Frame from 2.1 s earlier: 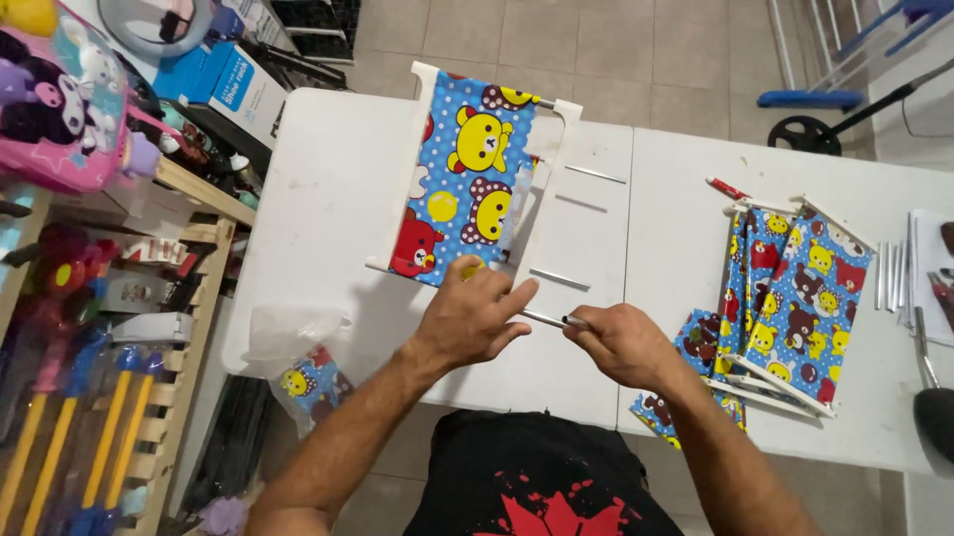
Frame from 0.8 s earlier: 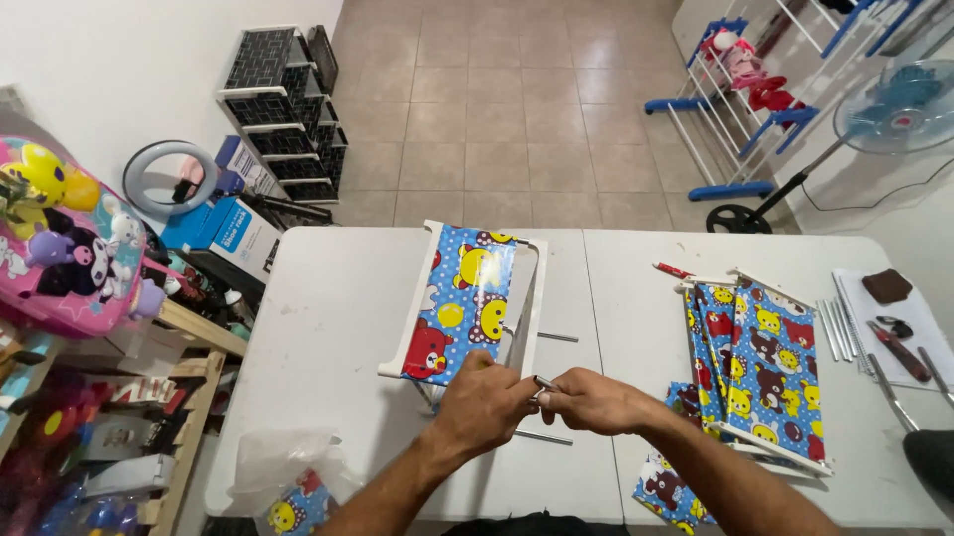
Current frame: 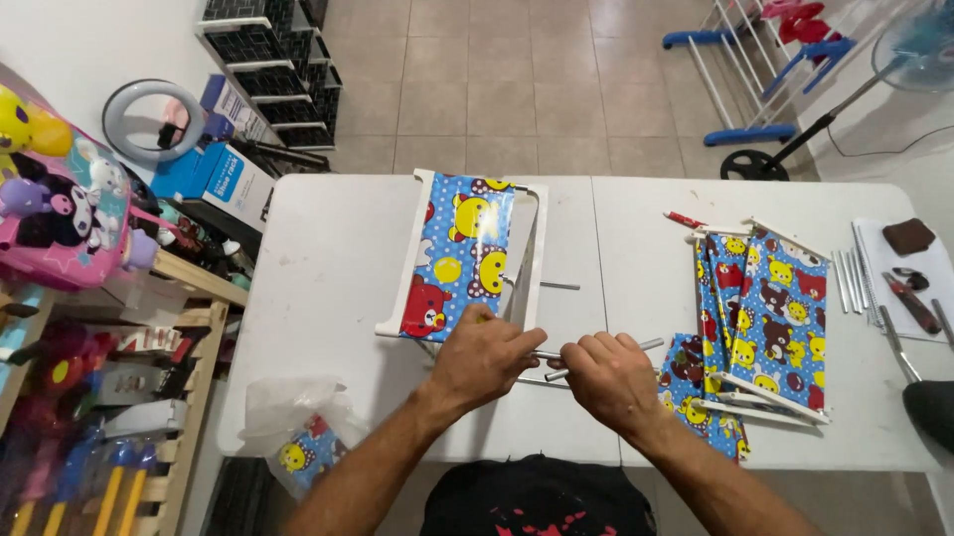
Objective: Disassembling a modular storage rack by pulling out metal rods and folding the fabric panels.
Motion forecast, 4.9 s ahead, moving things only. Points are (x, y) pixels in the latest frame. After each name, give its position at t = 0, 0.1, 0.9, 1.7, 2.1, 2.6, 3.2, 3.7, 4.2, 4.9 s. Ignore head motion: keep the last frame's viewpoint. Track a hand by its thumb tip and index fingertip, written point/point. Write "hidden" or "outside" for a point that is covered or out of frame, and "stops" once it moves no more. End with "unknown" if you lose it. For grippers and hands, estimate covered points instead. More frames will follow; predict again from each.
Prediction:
blue cartoon fabric rack: (465, 261) (460, 257) (444, 239) (490, 282) (489, 275) (474, 270) (478, 210) (468, 281) (458, 254) (480, 223)
pair of metal rods: (599, 360) (573, 356) (606, 362) (559, 447) (560, 403) (581, 358) (577, 356) (593, 352) (578, 336) (583, 370)
silver metal rod: (543, 383) (543, 383) (543, 383) (574, 440) (569, 398) (577, 357) (582, 354) (595, 371) (587, 350) (595, 378)
silver metal rod: (558, 286) (558, 286) (558, 286) (576, 380) (564, 396) (548, 416) (543, 433) (538, 451) (535, 419) (533, 404)
left hand: (538, 359)/(544, 334) (536, 355)/(539, 328) (513, 325)/(516, 306) (526, 325)/(521, 290) (524, 411)/(519, 388) (527, 359)/(505, 353) (529, 348)/(509, 342) (529, 355)/(507, 343) (525, 336)/(498, 336) (536, 361)/(508, 356)
right hand: (563, 354)/(567, 359) (559, 352)/(569, 357) (591, 363)/(606, 366) (552, 448)/(561, 445) (550, 404)/(555, 404) (551, 360)/(558, 362) (559, 351)/(575, 357) (551, 349)/(554, 372) (547, 341)/(552, 340) (561, 367)/(573, 375)

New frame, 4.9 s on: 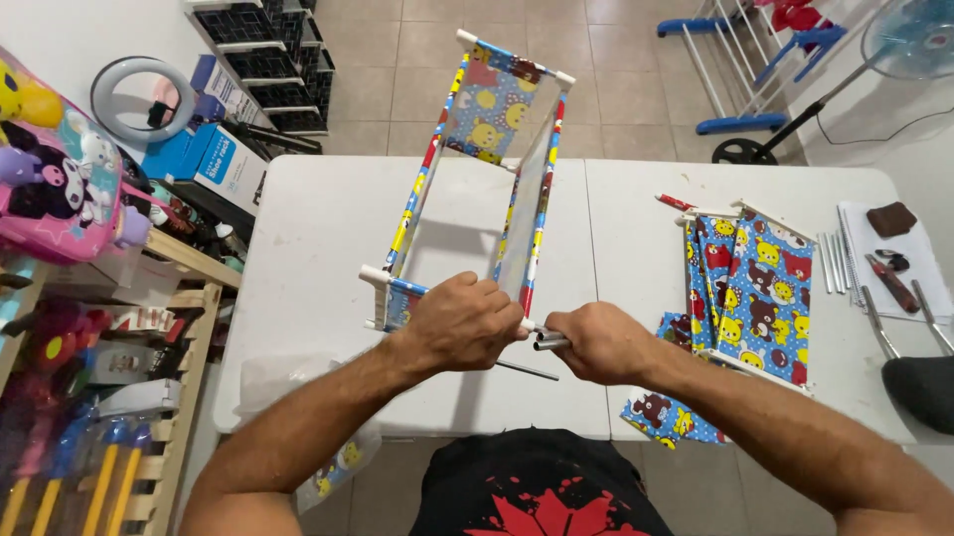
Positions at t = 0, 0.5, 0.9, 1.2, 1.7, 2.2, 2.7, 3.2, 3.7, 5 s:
blue cartoon fabric rack: (474, 194) (442, 300) (454, 272) (472, 250) (496, 254) (490, 265) (478, 264) (490, 251) (483, 238) (474, 306)
pair of metal rods: (574, 341) (575, 313) (697, 319) (632, 428) (836, 373) (842, 288) (832, 278) stops
silver metal rod: (584, 339) (577, 312) (578, 312) (594, 322) (565, 332) (529, 347) (522, 349) (650, 306) (569, 336) (621, 293)
silver metal rod: (525, 369) (537, 442) (563, 401) (581, 357) (606, 344) (589, 342) (580, 343) (563, 351) (539, 363) (612, 434)
left hand: (528, 328)/(501, 325) (514, 312)/(484, 308) (512, 327)/(487, 325) (536, 340)/(517, 340) (531, 347)/(516, 340) (519, 365)/(508, 353) (511, 365)/(498, 357) (554, 344)/(538, 344) (532, 339)/(510, 337) (563, 322)/(545, 314)
right hand: (552, 338)/(564, 345) (559, 314)/(564, 313) (698, 288)/(683, 292) (620, 440)/(627, 453) (816, 375)/(816, 381) (833, 300)/(831, 303) (831, 339)/(841, 343) (656, 319)/(651, 308) (534, 332)/(568, 353) (569, 301)/(598, 313)

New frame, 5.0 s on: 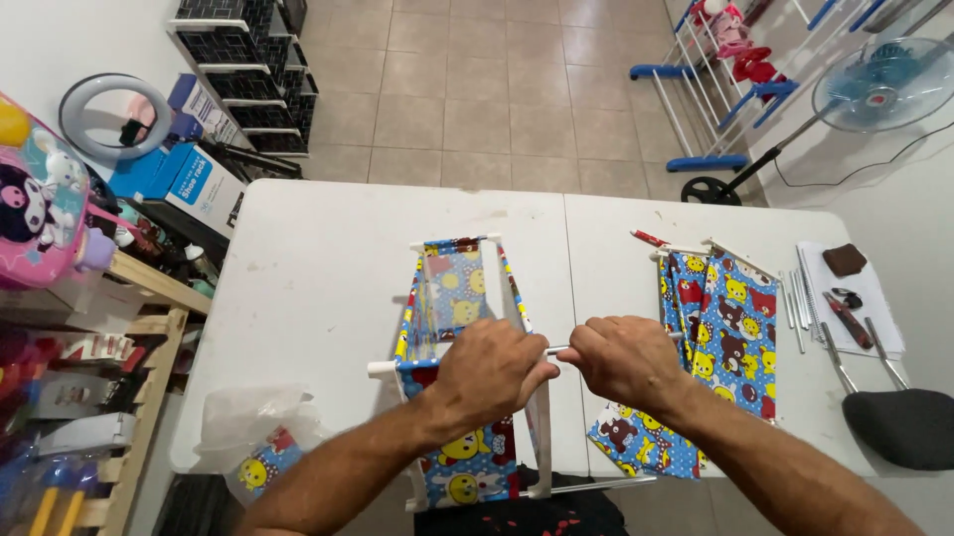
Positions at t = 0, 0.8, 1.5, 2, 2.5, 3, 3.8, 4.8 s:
blue cartoon fabric rack: (465, 350) (469, 319) (472, 285) (462, 327) (489, 301) (482, 273) (483, 265) (455, 357)
silver metal rod: (614, 344) (605, 401) (624, 323) (633, 378) (623, 443) (633, 321) (621, 370) (583, 438)
silver metal rod: (604, 484) (535, 480) (561, 434) (556, 501) (569, 462) (581, 427) (540, 429) (574, 443)
left hand: (555, 368)/(536, 358) (562, 392)/(537, 398) (567, 308)/(547, 325) (584, 375)/(552, 373) (567, 417)/(549, 417) (573, 308)/(552, 316) (568, 351)/(546, 354) (539, 243)/(515, 264)
right hand: (559, 346)/(587, 358) (560, 384)/(601, 411) (574, 309)/(604, 331) (599, 356)/(619, 404) (574, 419)/(618, 441) (584, 319)/(616, 327) (571, 350)/(606, 378) (557, 449)/(575, 450)

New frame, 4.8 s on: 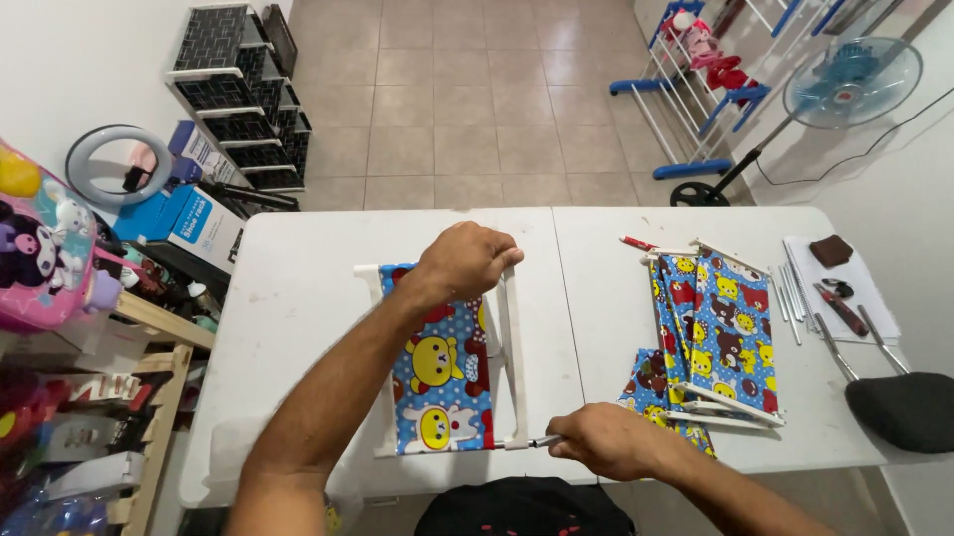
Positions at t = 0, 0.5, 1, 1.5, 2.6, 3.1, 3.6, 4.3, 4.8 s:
blue cartoon fabric rack: (447, 365) (471, 274) (476, 258) (466, 271) (511, 280) (523, 313) (540, 270) (534, 305) (585, 287)
silver metal rod: (578, 438) (587, 372) (580, 348) (632, 282) (694, 325) (723, 371) (799, 430) (789, 352) (802, 351)
silver metal rod: (569, 444) (575, 373) (572, 357) (609, 281) (688, 330) (722, 367) (809, 432) (797, 358) (809, 350)
left hand: (521, 251)/(500, 272) (537, 382)/(531, 351) (534, 348)/(528, 326) (556, 284)/(532, 274) (636, 326)/(604, 312) (625, 331)/(591, 318) (566, 312)/(558, 313) (558, 388)/(547, 360) (615, 373)/(617, 347)
right hand: (553, 450)/(571, 451) (561, 375)/(572, 383) (551, 346)/(566, 373) (596, 285)/(615, 292) (654, 319)/(666, 348) (694, 346)/(698, 356) (794, 417)/(794, 412) (806, 369)/(803, 355) (802, 352)/(813, 341)

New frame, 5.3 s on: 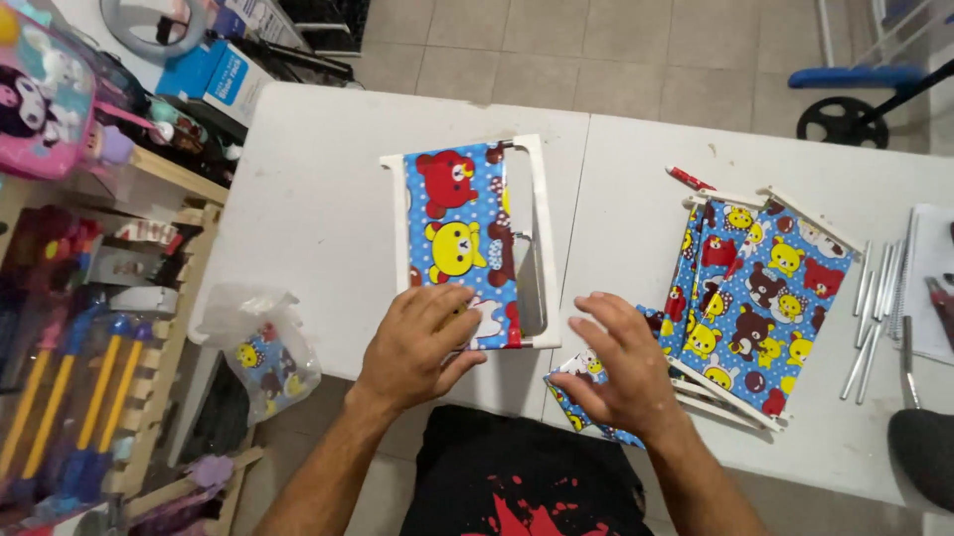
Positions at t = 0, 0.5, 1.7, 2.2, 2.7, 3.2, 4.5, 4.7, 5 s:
blue cartoon fabric rack: (470, 246) (425, 241) (404, 289) (379, 304) (379, 349) (357, 359) (330, 294) stops
left hand: (490, 355)/(482, 312) (445, 386)/(444, 349) (390, 431)/(390, 418) (367, 452)/(392, 411) (468, 254)/(456, 266) (449, 262)/(422, 276) (377, 285)/(370, 300) stops
right hand: (553, 366)/(568, 313) (423, 376)/(445, 368) (378, 421)/(401, 429) (360, 447)/(391, 403) (457, 259)/(465, 265) (448, 270)/(454, 282) (397, 296)/(397, 311) (394, 302)/(401, 321) (395, 304)/(405, 326)

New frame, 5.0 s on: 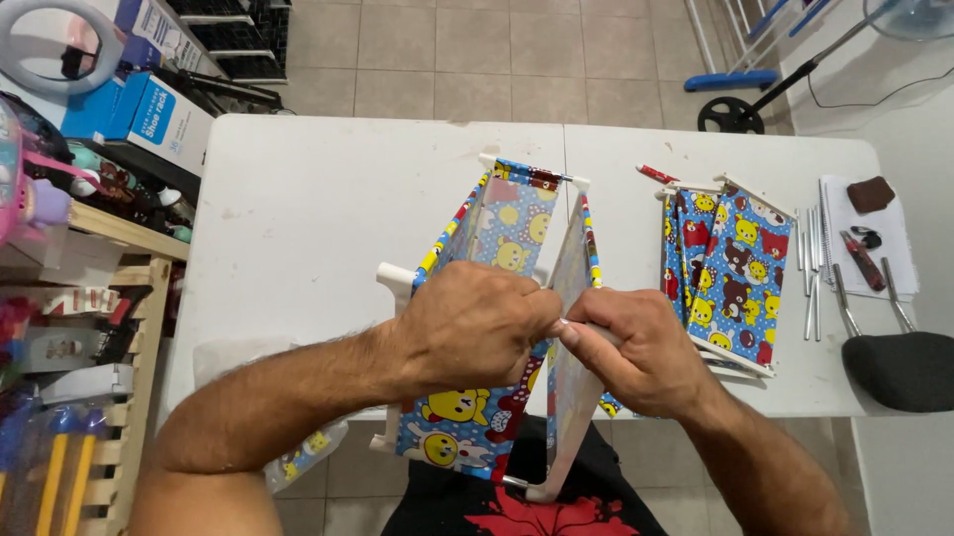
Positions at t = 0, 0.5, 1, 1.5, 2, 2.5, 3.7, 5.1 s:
blue cartoon fabric rack: (489, 328) (487, 324) (491, 312) (471, 310) (517, 234) (485, 290) (505, 298) (521, 300)
left hand: (541, 310)/(535, 327) (528, 316)/(532, 333) (533, 306)/(527, 326) (523, 281)/(504, 284) (522, 359)/(504, 323) (514, 195)/(510, 194) (527, 395)/(497, 421) (567, 362)/(519, 353)
right hand: (568, 322)/(568, 342) (563, 321)/(569, 345) (571, 336)/(608, 338) (630, 263)/(574, 252) (558, 288)/(563, 278) (551, 322)/(563, 278) (604, 367)/(589, 335) (580, 371)/(591, 372)

